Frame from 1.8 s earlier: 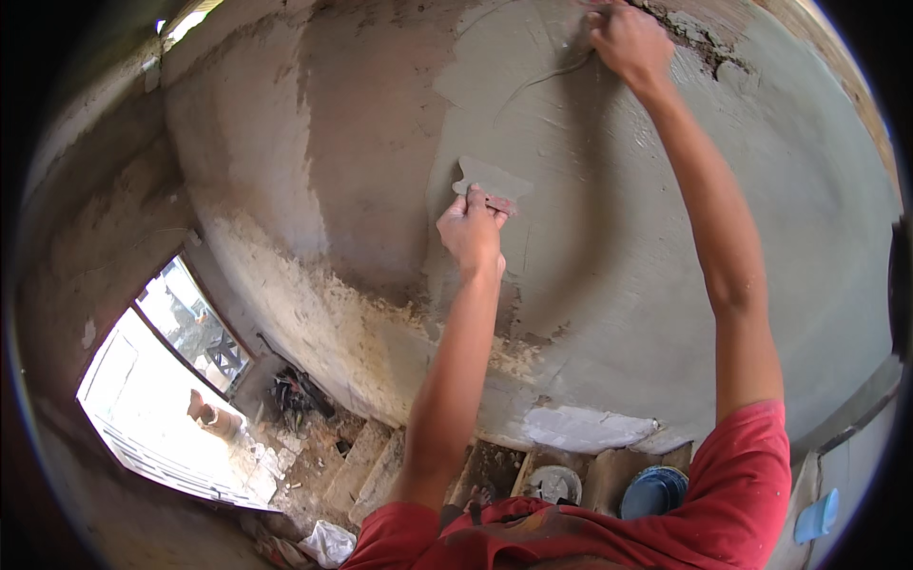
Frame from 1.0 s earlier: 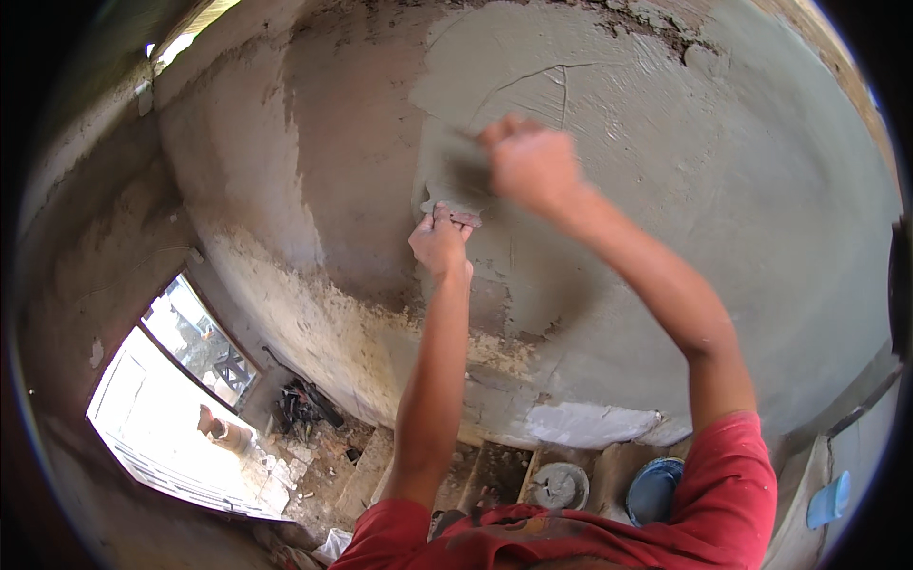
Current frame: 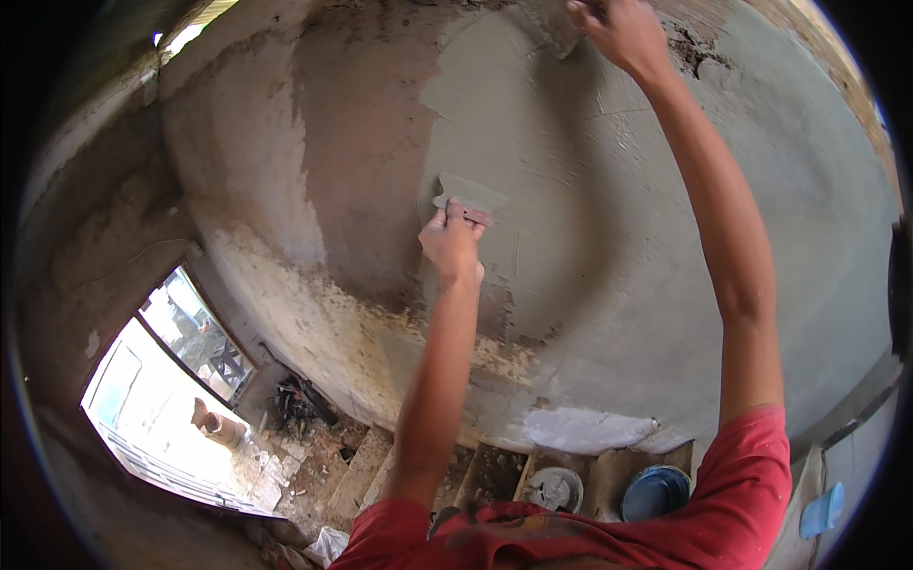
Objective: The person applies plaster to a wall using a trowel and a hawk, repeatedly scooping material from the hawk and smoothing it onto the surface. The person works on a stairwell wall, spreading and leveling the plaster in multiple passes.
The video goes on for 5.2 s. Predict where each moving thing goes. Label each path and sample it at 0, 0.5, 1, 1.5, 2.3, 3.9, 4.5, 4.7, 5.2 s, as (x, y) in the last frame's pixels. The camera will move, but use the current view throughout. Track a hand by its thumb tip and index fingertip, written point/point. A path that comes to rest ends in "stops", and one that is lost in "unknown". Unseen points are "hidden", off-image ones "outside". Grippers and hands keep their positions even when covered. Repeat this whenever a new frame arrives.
pointed metal trowel: (553, 26) outside (615, 21) (495, 264) (487, 309) hidden (461, 239) (449, 205) (455, 230)
flat reddish plaster scraper (hawk): (468, 199) (461, 207) (472, 209) (466, 294) (487, 327) (499, 341) (468, 324) stops
left hand: (456, 202)/(459, 202) (448, 208)/(460, 212) (456, 213)/(468, 216) (456, 297)/(465, 297) (480, 328)/(487, 330) (486, 350)/(490, 349) (459, 330)/(468, 332) stops
right hand: (582, 4)/(600, 12) outside outside (527, 268)/(525, 261) (505, 307)/(507, 304) unknown

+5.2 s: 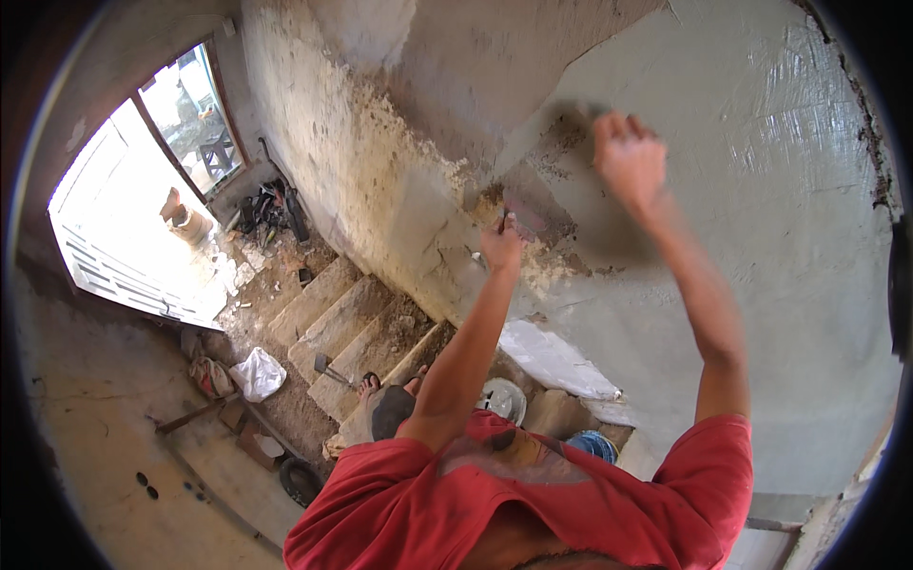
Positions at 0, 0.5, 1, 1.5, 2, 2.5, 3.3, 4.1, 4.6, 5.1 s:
pointed metal trowel: (593, 117) (567, 107) (555, 186) (839, 105) (648, 198) (865, 187) (857, 213) (569, 104) (537, 160) (629, 143)
flat reddish plaster scraper (hawk): (522, 211) (522, 200) (528, 195) (523, 200) (568, 242) (573, 244) (575, 259) (526, 192) (524, 187) (529, 208)
left hand: (509, 214)/(518, 221) (514, 201)/(522, 208) (519, 198)/(525, 200) (512, 195)/(512, 194) (559, 238)/(565, 240) (567, 241)/(566, 241) (571, 260)/(568, 258) (526, 184)/(528, 182) (521, 183)/(529, 193) (519, 210)/(522, 211)
right hand: (607, 136)/(607, 132) (577, 114)/(585, 112) (588, 196)/(581, 180) unknown

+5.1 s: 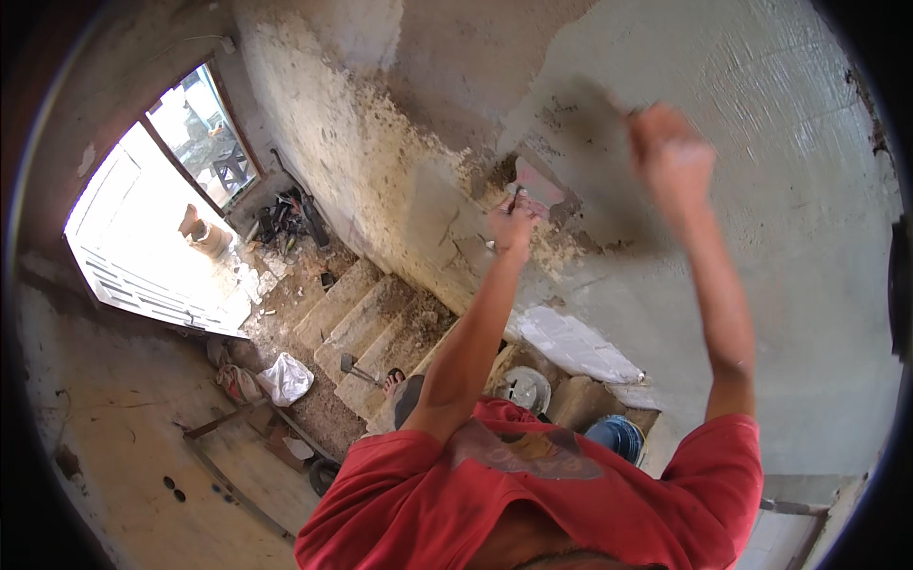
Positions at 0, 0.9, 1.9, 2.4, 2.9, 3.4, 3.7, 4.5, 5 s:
pointed metal trowel: (616, 111) (820, 304) (522, 434) (516, 404) (507, 405) (525, 395) (546, 395) (550, 431) (618, 393)
flat reddish plaster scraper (hawk): (534, 190) (457, 321) (475, 378) (516, 383) (519, 385) (511, 383) (514, 390) (549, 389) (580, 324)
left hand: (524, 192)/(527, 194) (440, 320)/(448, 322) (473, 374)/(470, 376) (515, 382)/(506, 383) (517, 387)/(510, 387) (506, 386)/(499, 388) (516, 387)/(515, 391) (535, 384)/(535, 389) (564, 321)/(567, 324)
right hand: (639, 130)/(639, 127) (814, 339)/(817, 353) (522, 446)/(523, 443) (525, 417)/(529, 419) (519, 407)/(520, 408) (526, 406)/(524, 405) (539, 413)/(545, 406) (551, 431)/(553, 434) (616, 408)/(619, 406)

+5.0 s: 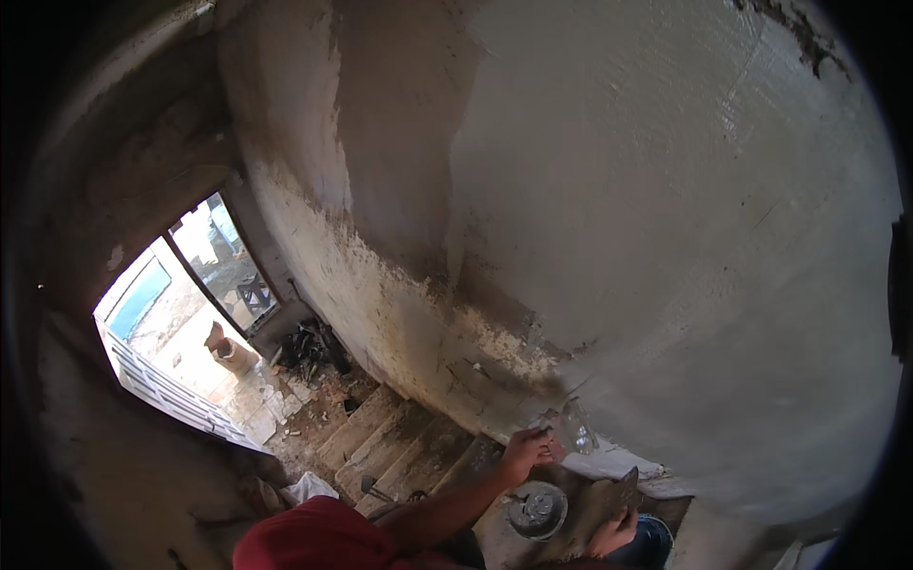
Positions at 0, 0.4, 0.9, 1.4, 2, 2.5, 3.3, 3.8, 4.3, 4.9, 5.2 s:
pointed metal trowel: (626, 494) (649, 343) (490, 136) (448, 142) outside (515, 75) (423, 110) (444, 100) (472, 87) outside (501, 34)
flat reddish plaster scraper (hawk): (568, 433) (528, 263) (461, 153) (441, 152) (467, 148) (467, 155) (454, 167) (463, 163) (459, 193) (468, 193) (467, 189)
left hand: (549, 433)/(554, 435) (505, 266)/(510, 258) (432, 145)/(448, 148) (434, 147)/(451, 148) (435, 152)/(453, 155) (435, 150)/(455, 154) (436, 157)/(453, 159) (430, 166)/(446, 169) (435, 191)/(451, 191) stops
right hand: (625, 510)/(630, 507) (668, 374)/(673, 362) (530, 157)/(528, 139) (467, 145)/(472, 131) outside (535, 88)/(537, 72) (433, 112)/(439, 106) outside (492, 96)/(477, 77) outside outside

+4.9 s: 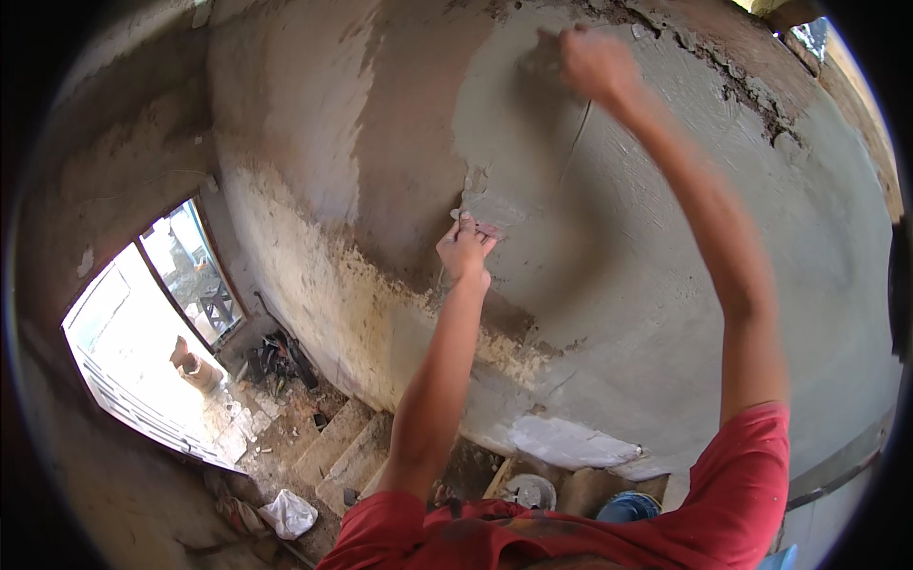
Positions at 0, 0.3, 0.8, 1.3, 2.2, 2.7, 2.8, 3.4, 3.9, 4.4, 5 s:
pointed metal trowel: (551, 54) (540, 90) (521, 156) (500, 223) (456, 237) (489, 119) (490, 85) (517, 186) (591, 62) (459, 202) (441, 282)
flat reddish plaster scraper (hawk): (488, 217) (486, 214) (489, 212) (481, 215) (451, 232) (452, 245) (452, 254) (481, 265) (476, 271) (458, 269) (444, 295)
left hand: (465, 214)/(471, 216) (463, 209)/(469, 210) (464, 206)/(473, 208) (462, 213)/(471, 212) (441, 233)/(453, 233) (428, 248)/(438, 249) (430, 255)/(439, 258) (470, 260)/(474, 260) (466, 269)/(468, 267) (449, 263)/(452, 264) (441, 291)/(444, 293)
right hand: (574, 60)/(573, 48) outside outside (528, 242)/(526, 232) (474, 240)/(474, 225) (494, 125)/(497, 115) (508, 84)/(507, 73) (535, 194)/(536, 182) (605, 55)/(616, 50) (474, 210)/(474, 194) (456, 285)/(454, 275)

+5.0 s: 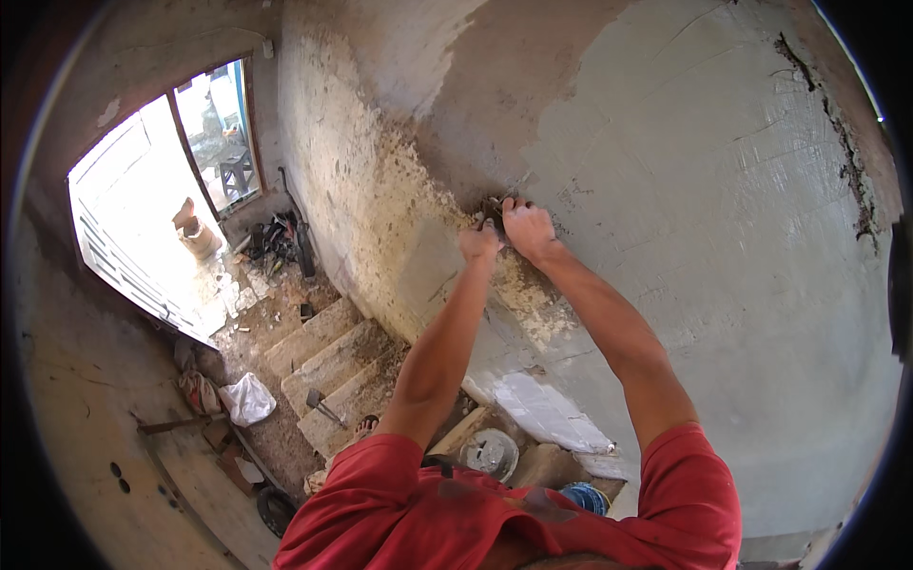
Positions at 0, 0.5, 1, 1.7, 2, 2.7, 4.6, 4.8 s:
pointed metal trowel: (499, 209) (633, 93) (496, 200) (534, 203) (663, 100) (580, 194) hidden (842, 210)
flat reddish plaster scraper (hawk): (492, 224) (494, 235) (485, 262) (513, 251) (519, 252) (526, 254) (539, 287) (536, 289)
left hand: (491, 219)/(493, 222) (482, 232)/(485, 233) (473, 258)/(477, 258) (507, 252)/(513, 259) (514, 249)/(521, 257) (517, 250)/(519, 253) (532, 284)/(532, 281) (526, 285)/(527, 283)
right hand: (514, 218)/(515, 207) (649, 93)/(660, 86) (517, 207)/(521, 198) (550, 207)/(555, 200) (681, 103)/(691, 106) (595, 200)/(599, 192) (866, 197)/(869, 198) (852, 206)/(857, 207)

